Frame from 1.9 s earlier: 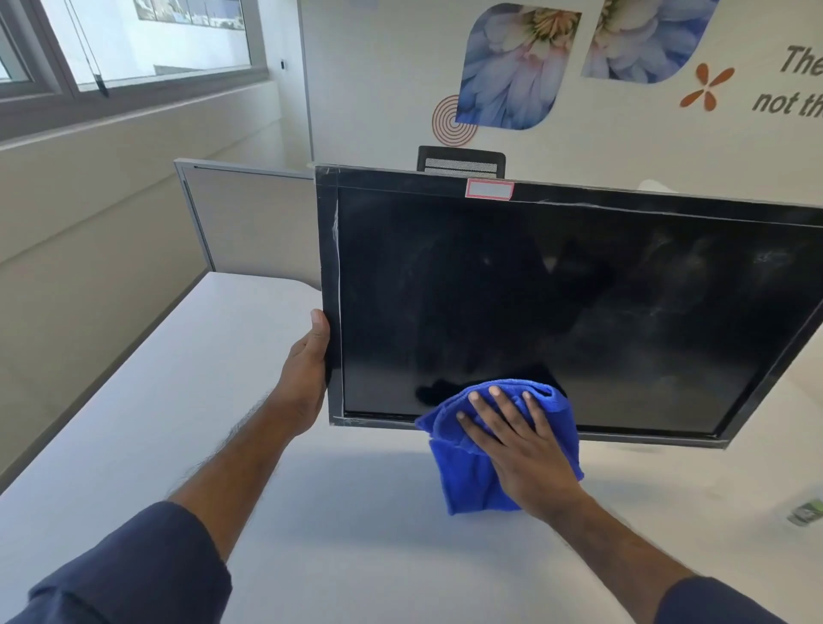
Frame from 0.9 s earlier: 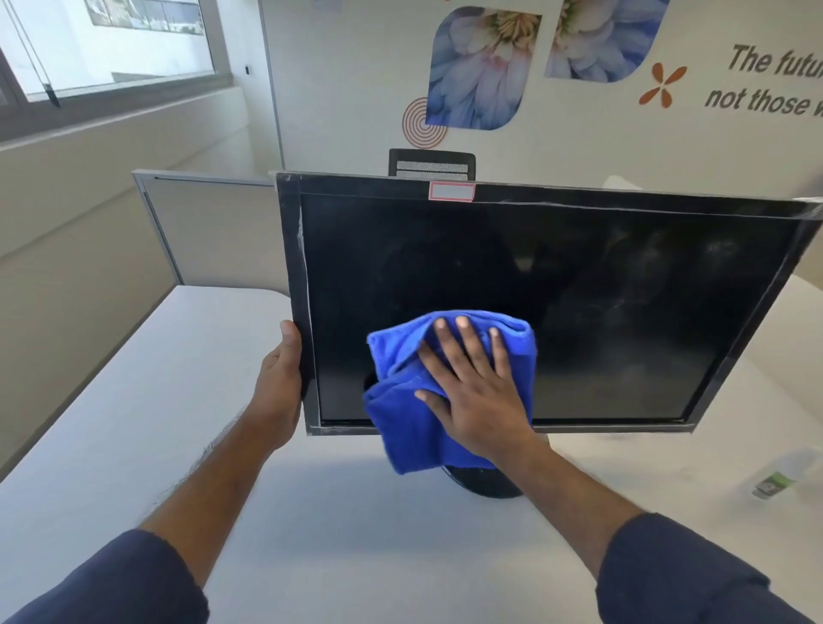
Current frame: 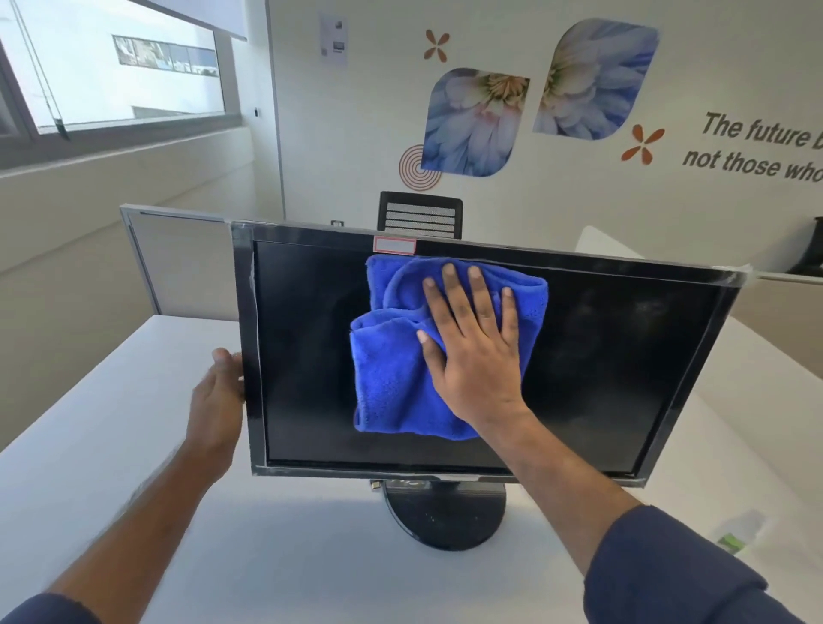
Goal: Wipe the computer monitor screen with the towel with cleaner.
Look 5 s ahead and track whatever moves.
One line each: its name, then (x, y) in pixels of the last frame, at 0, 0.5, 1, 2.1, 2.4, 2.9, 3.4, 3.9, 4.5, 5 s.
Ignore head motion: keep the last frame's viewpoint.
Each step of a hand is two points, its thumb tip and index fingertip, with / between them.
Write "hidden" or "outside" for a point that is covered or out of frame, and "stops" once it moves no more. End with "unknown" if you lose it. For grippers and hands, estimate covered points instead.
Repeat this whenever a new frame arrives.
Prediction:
blue microfiber towel: (445, 347) (543, 353) (573, 348) (625, 348) (604, 392) (620, 331) (595, 438) (562, 472) (517, 470) (517, 467)
left hand: (218, 343)/(267, 362) (435, 233)/(442, 232) (486, 241)/(482, 240) (486, 237)/(484, 236) (482, 239)/(480, 239) (481, 237)/(477, 238) (485, 238)/(482, 239) stops
right hand: (427, 327)/(438, 277) (528, 336)/(537, 283) (536, 324)/(580, 293) (627, 315)/(691, 295) (606, 363)/(666, 349) (609, 292)/(691, 279) (586, 404)/(652, 394) (553, 439)/(617, 441) (516, 427)/(570, 443) (522, 434)/(564, 450)

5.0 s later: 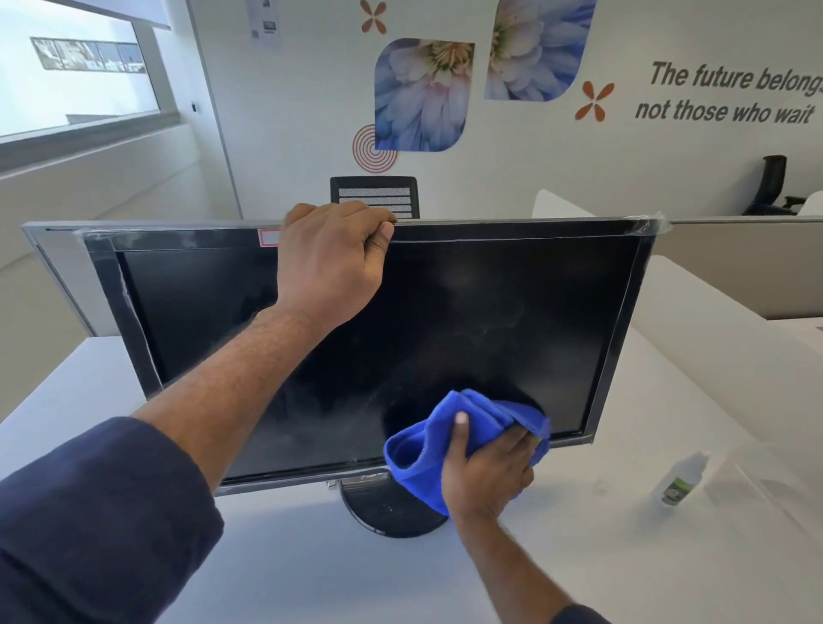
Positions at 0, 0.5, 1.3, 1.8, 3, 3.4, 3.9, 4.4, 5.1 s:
blue microfiber towel: (463, 446) (494, 450) (508, 465) (552, 377) (390, 407) (439, 430) (562, 338) (489, 421) (445, 373)
left hand: (381, 219)/(385, 221) (380, 219)/(384, 220) (378, 217)/(381, 220) (377, 218)/(380, 216) (376, 221)/(382, 221) (375, 220)/(379, 218) (380, 218)/(383, 216) (377, 217)/(381, 211) (112, 370)/(117, 350)
right hand: (462, 413)/(511, 421) (513, 403)/(543, 427) (505, 413)/(551, 423) (519, 336)/(569, 304) (329, 411)/(324, 359) (388, 425)/(376, 379) (529, 309)/(572, 270) (438, 420)/(430, 376) (393, 358)/(406, 307)

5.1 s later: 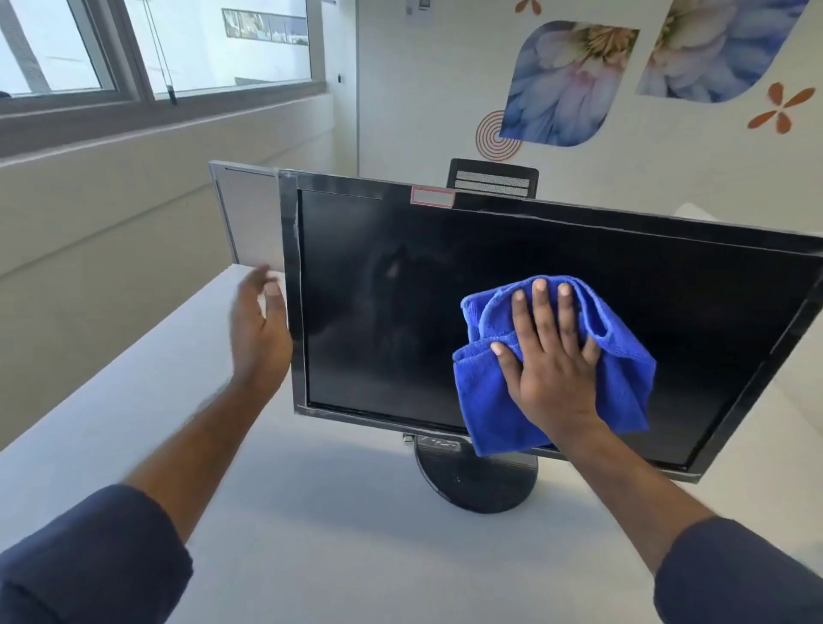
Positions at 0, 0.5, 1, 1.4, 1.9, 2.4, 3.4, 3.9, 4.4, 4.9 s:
blue microfiber towel: (553, 364) (465, 406) (431, 294) (408, 401) (395, 302) (391, 393) (387, 406) (472, 460) (590, 454) (528, 377)
left hand: (272, 287)/(275, 272) (284, 307)/(321, 318) (285, 310)/(322, 318) (288, 307)/(322, 315) (293, 302)/(329, 308) (294, 301)/(330, 311) (291, 299)/(329, 312) (292, 299)/(327, 305) (290, 301)/(321, 306) (289, 301)/(318, 309)
right hand: (501, 337)/(528, 289) (407, 409)/(406, 356) (382, 270)/(410, 214) (355, 412)/(341, 369) (342, 288)/(357, 228) (341, 393)/(325, 343) (342, 410)/(319, 369) (439, 452)/(425, 414) (564, 433)/(567, 389) (488, 354)/(506, 307)

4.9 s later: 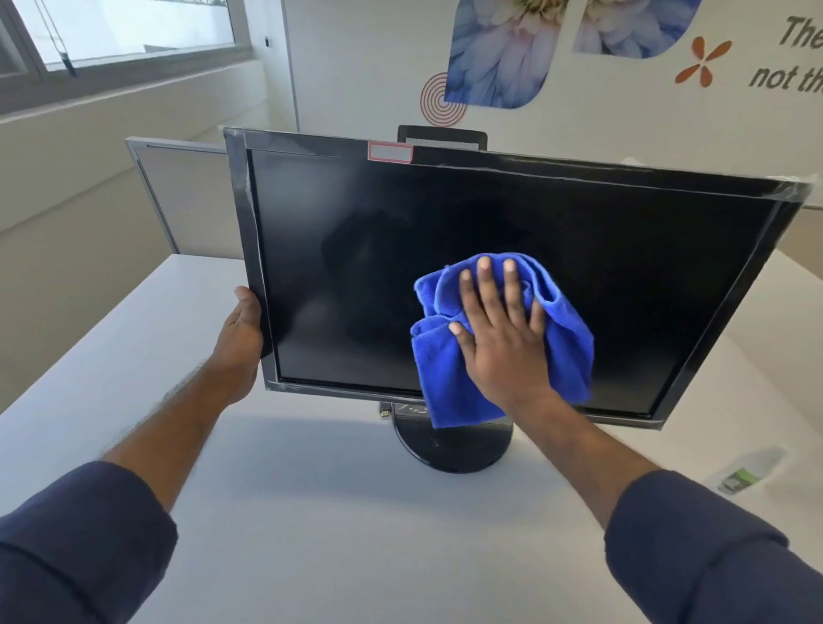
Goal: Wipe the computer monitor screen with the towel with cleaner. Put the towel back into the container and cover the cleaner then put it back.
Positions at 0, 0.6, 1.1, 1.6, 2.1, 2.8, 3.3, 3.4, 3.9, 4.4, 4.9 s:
blue microfiber towel: (502, 337) (522, 421) (524, 418) (479, 501) (488, 504) (574, 544) (613, 563) (611, 578) (623, 597) (688, 590) (744, 570)
left hand: (243, 285)/(277, 292) (242, 284)/(275, 291) (341, 382)/(339, 392) (488, 466)/(492, 440) (466, 473)/(477, 445) (562, 520)/(561, 511) (541, 503)/(549, 509) (538, 514)/(544, 523) (670, 545)/(648, 501) (737, 524)/(732, 510) (762, 484)/(779, 480)
right hand: (460, 319)/(473, 269) (488, 418)/(477, 381) (524, 399)/(524, 359) (499, 428)/(493, 424) (531, 453)/(540, 457) (647, 484)/(622, 488) (678, 510)/(658, 503) (676, 523)/(653, 520) (693, 567)/(674, 502) (726, 538)/(718, 464) (822, 522)/(769, 469)

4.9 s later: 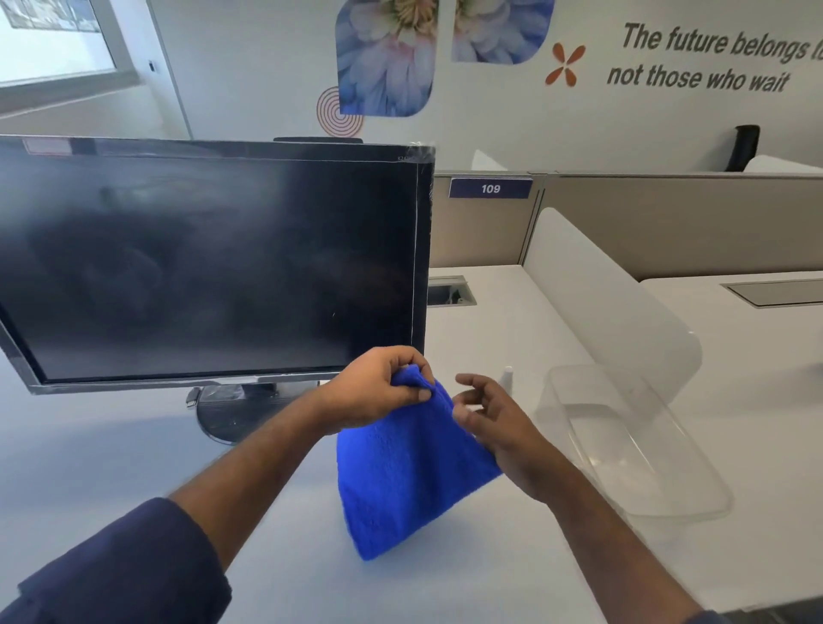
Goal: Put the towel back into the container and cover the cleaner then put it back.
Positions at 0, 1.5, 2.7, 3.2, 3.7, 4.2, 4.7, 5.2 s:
blue microfiber towel: (405, 463) (542, 392) (589, 403) (592, 415) (597, 417) (611, 426) stops
small white spray bottle with green label: (507, 382) (507, 382) (507, 382) (507, 382) (507, 382) (507, 382) (507, 382) (498, 419)
left hand: (428, 391)/(433, 384) (529, 350)/(532, 349) (612, 417)/(612, 411) (581, 442)/(585, 442) (584, 424)/(584, 421) (431, 458)/(421, 432) (447, 413)/(432, 384) (446, 424)/(439, 413)
right hand: (449, 409)/(450, 381) (546, 399)/(552, 347) (623, 419)/(614, 415) (615, 431)/(612, 421) (616, 406)/(612, 393) (488, 436)/(497, 435) (479, 411)/(522, 389) (483, 427)/(496, 415)

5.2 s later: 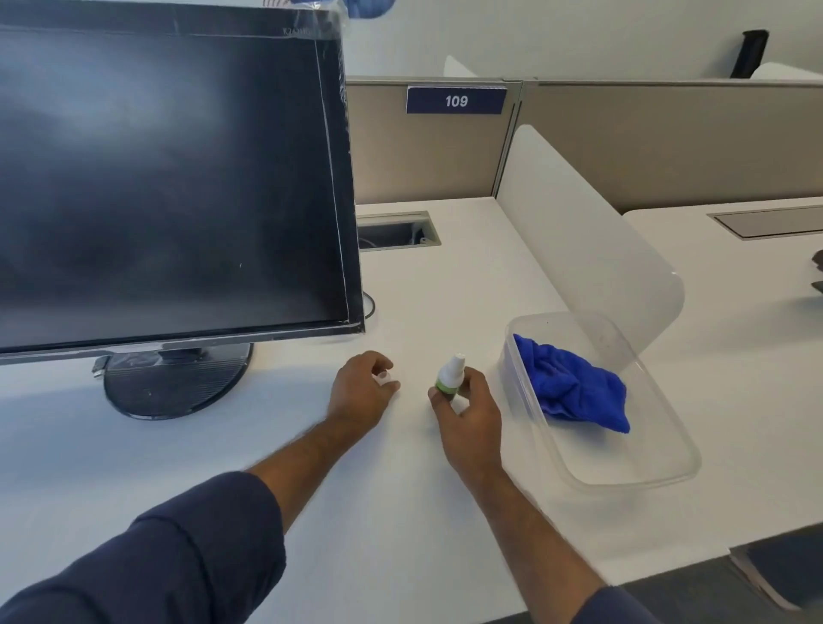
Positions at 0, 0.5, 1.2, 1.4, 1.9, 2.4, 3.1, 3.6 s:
small white spray bottle with green label: (449, 381) (409, 405) (396, 439) (392, 441) (393, 435) (390, 433) (531, 391) (602, 421)
small clear bottle cap: (383, 376) (350, 422) (335, 404) (333, 403) (342, 404) (362, 389) (557, 364) (629, 394)
left hand: (396, 384)/(389, 372) (353, 422)/(356, 405) (335, 406)/(345, 379) (342, 410)/(347, 386) (334, 383)/(353, 380) (363, 368)/(375, 361) (385, 420)/(352, 381) (386, 435)/(354, 390)
right hand: (433, 390)/(448, 376) (399, 424)/(403, 396) (395, 461)/(396, 427) (392, 468)/(393, 427) (384, 455)/(392, 413) (374, 450)/(377, 417) (502, 409)/(522, 389) (581, 439)/(600, 424)

